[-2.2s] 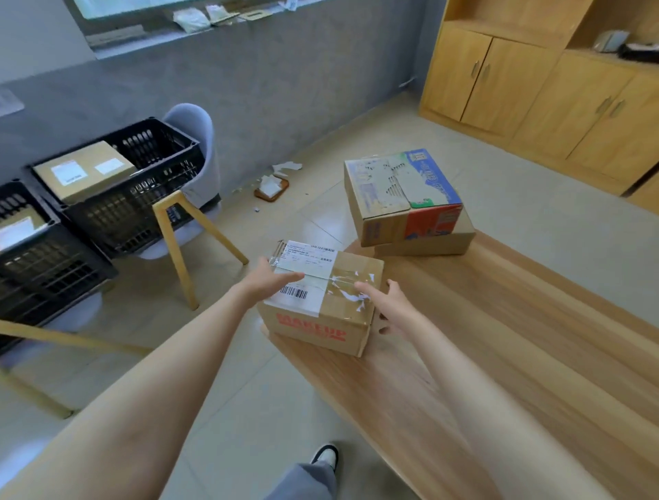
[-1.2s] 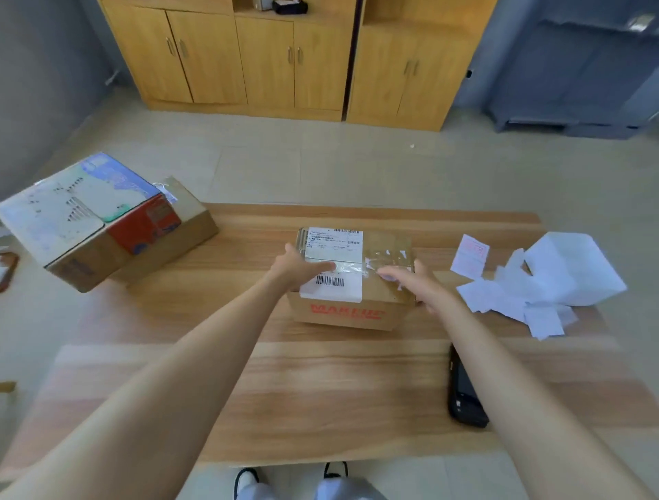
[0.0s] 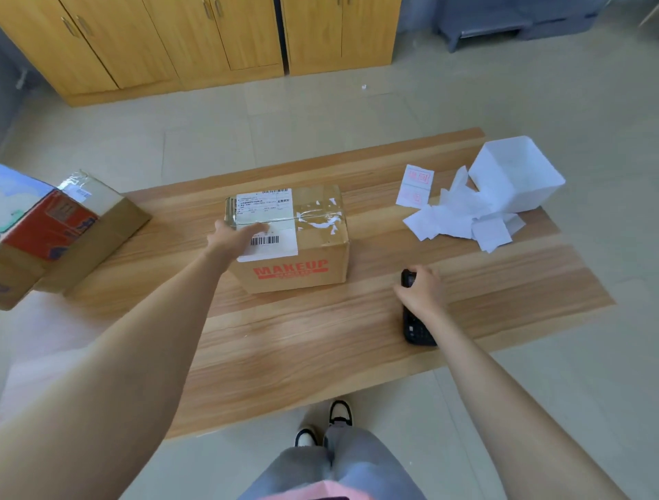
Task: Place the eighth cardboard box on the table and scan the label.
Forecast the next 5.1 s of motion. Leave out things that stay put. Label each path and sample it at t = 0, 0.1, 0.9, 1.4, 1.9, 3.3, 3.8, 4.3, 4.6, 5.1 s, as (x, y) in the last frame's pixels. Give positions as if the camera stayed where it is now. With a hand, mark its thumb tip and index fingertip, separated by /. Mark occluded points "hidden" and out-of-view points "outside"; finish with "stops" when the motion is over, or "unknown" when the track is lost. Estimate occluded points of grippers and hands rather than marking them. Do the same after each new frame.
black handheld barcode scanner: (417, 309) (420, 309) (416, 310) (366, 250) (292, 267) (264, 305) (322, 268) (403, 274) (396, 293) (399, 302)
left hand: (267, 227)/(230, 226) (269, 226)/(231, 225) (268, 227)/(232, 226) (263, 223)/(231, 232) (264, 265)/(236, 240) (259, 270)/(230, 241) (265, 270)/(233, 241) (264, 269)/(234, 242) (264, 270)/(235, 246) (265, 273)/(238, 247)
right hand: (394, 285)/(410, 269) (401, 298)/(426, 276) (390, 319)/(429, 315) (347, 255)/(358, 254) (287, 276)/(300, 267) (251, 324)/(279, 300) (305, 287)/(338, 253) (382, 285)/(417, 265) (380, 308)/(410, 285) (387, 325)/(411, 294)

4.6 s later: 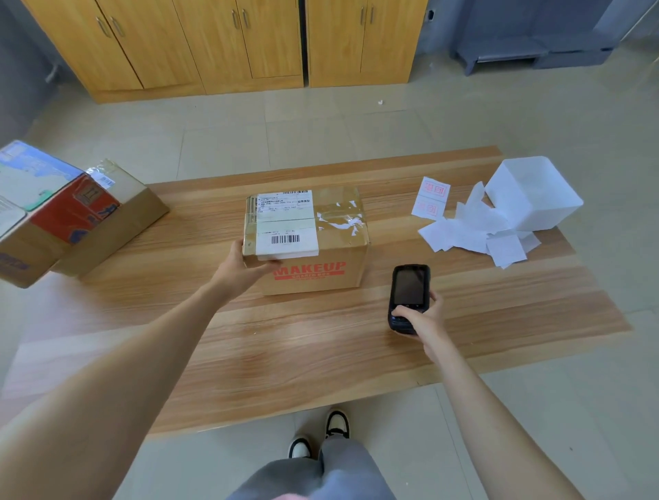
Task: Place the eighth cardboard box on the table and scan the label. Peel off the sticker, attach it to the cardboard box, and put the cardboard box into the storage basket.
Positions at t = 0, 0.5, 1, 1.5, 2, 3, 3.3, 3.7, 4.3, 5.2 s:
black handheld barcode scanner: (409, 299) (410, 308) (414, 311) stops
white sticker label: (506, 249) (506, 249) (506, 249) (506, 249) (506, 249) (506, 249) (506, 249) (499, 252) (512, 240) (485, 156)
left hand: (280, 265)/(251, 241) (280, 269)/(255, 242) (276, 274)/(252, 242) (224, 244)/(214, 226) (258, 218)/(249, 198) (461, 211)/(444, 201) (454, 227)/(439, 219) (452, 236)/(436, 229) (456, 226)/(441, 218) (472, 149)/(472, 143)
right hand: (392, 312)/(422, 292) (397, 331)/(422, 302) (405, 332)/(430, 309) (354, 254)/(370, 227) (388, 245)/(403, 222) (515, 231)/(515, 215) (507, 257)/(504, 235) (502, 264)/(504, 241) (520, 235)/(521, 236) (498, 149)/(495, 151)

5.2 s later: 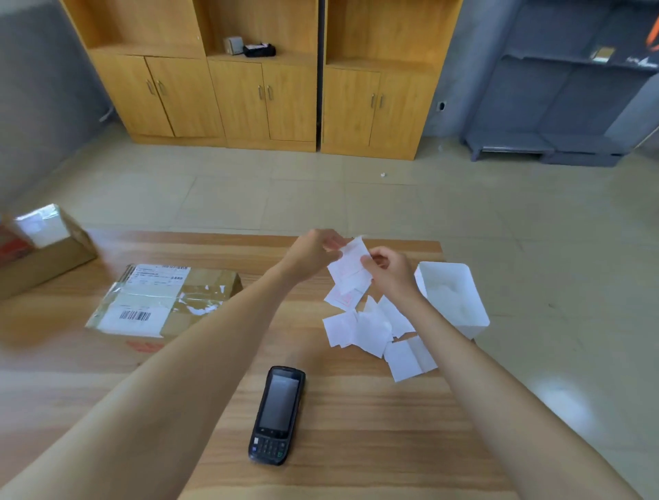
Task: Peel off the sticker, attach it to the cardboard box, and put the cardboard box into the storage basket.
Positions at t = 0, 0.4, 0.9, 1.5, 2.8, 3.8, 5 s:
white sticker label: (349, 263) (290, 271) (307, 276) (319, 279) (339, 244) (334, 249) (329, 245)
left hand: (337, 254)/(343, 247) (291, 249)/(290, 249) (307, 250)/(303, 250) (321, 250)/(320, 249) (312, 241)/(310, 248) (310, 249)/(306, 256) (303, 247)/(300, 253)
right hand: (365, 258)/(361, 259) (299, 253)/(305, 237) (318, 257)/(316, 259) (330, 258)/(327, 266) (349, 256)/(358, 262) (354, 247)/(376, 261) (364, 255)/(378, 264)

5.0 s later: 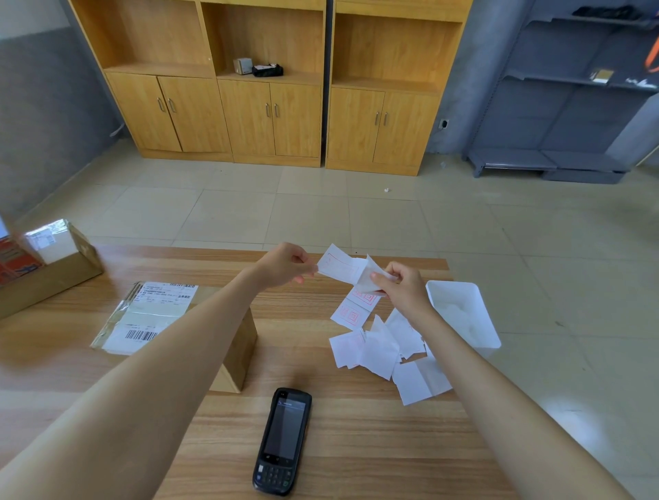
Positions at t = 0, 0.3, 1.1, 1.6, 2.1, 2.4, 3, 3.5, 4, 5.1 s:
white sticker label: (341, 265) (338, 263) (329, 261) (317, 268) (350, 287) (373, 293) (376, 289) (338, 290) (278, 295) (203, 310)
white sticker backing paper: (373, 276) (372, 277) (377, 271) (417, 278) (465, 305) (470, 316) hidden hidden hidden hidden
left hand: (315, 267)/(312, 273) (312, 264)/(309, 270) (302, 259)/(301, 266) (299, 264)/(295, 273) (331, 284)/(329, 289) (353, 287)/(353, 293) (357, 281)/(356, 290) (317, 286)/(317, 295) (249, 304)/(247, 314) (170, 322)/(167, 328)
right hand: (376, 276)/(390, 285) (375, 277)/(391, 286) (390, 274)/(403, 282) (425, 279)/(430, 279) (477, 314)/(478, 308) (475, 320)/(483, 314) (448, 305)/(446, 308) (351, 297)/(350, 301) (298, 293)/(299, 292) (227, 303)/(232, 298)

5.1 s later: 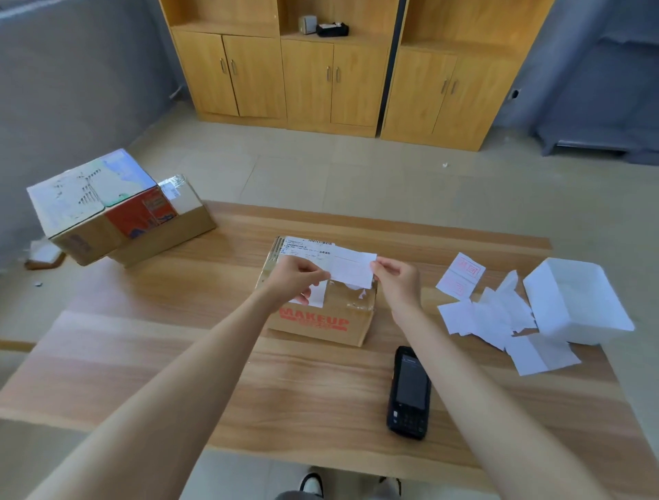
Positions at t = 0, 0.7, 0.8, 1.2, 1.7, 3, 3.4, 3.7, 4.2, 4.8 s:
brown cardboard box with red MAKEUP print: (318, 294) (318, 294) (318, 294) (318, 294) (318, 294) (318, 294) (320, 289) (320, 289) (322, 286) (268, 278)
white sticker label: (351, 267) (352, 274) (351, 274) (350, 276) (347, 275) (350, 276) (350, 277) (349, 279) (351, 277) (299, 260)
left hand: (329, 275)/(324, 281) (332, 281)/(325, 289) (331, 283)/(324, 291) (330, 285)/(321, 291) (329, 263)/(332, 252) (321, 270)/(322, 246) (275, 258)/(251, 256) (273, 257)/(274, 275) (272, 257)/(279, 272) (200, 263)/(211, 278)
right hand: (373, 263)/(373, 259) (374, 266)/(373, 262) (374, 266)/(372, 262) (372, 270)/(370, 267) (368, 260)/(367, 247) (374, 277)/(380, 258) (378, 268)/(390, 269) (369, 261)/(363, 275) (373, 261)/(367, 268) (321, 244)/(306, 252)

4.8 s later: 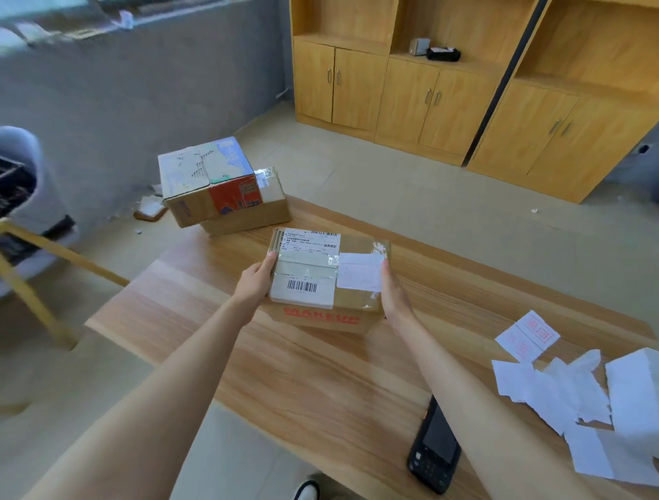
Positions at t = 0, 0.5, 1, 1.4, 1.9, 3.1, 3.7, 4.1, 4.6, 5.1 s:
brown cardboard box with red MAKEUP print: (327, 280) (203, 306) (60, 333) outside outside outside outside outside outside outside
white sticker label: (359, 271) (238, 283) (102, 296) (29, 297) outside outside outside outside outside outside
left hand: (273, 250)/(277, 266) (118, 304)/(143, 314) outside outside outside outside outside outside outside outside
right hand: (385, 261)/(367, 265) (261, 264)/(247, 276) (121, 271)/(102, 290) (40, 269)/(30, 290) outside outside outside outside outside outside

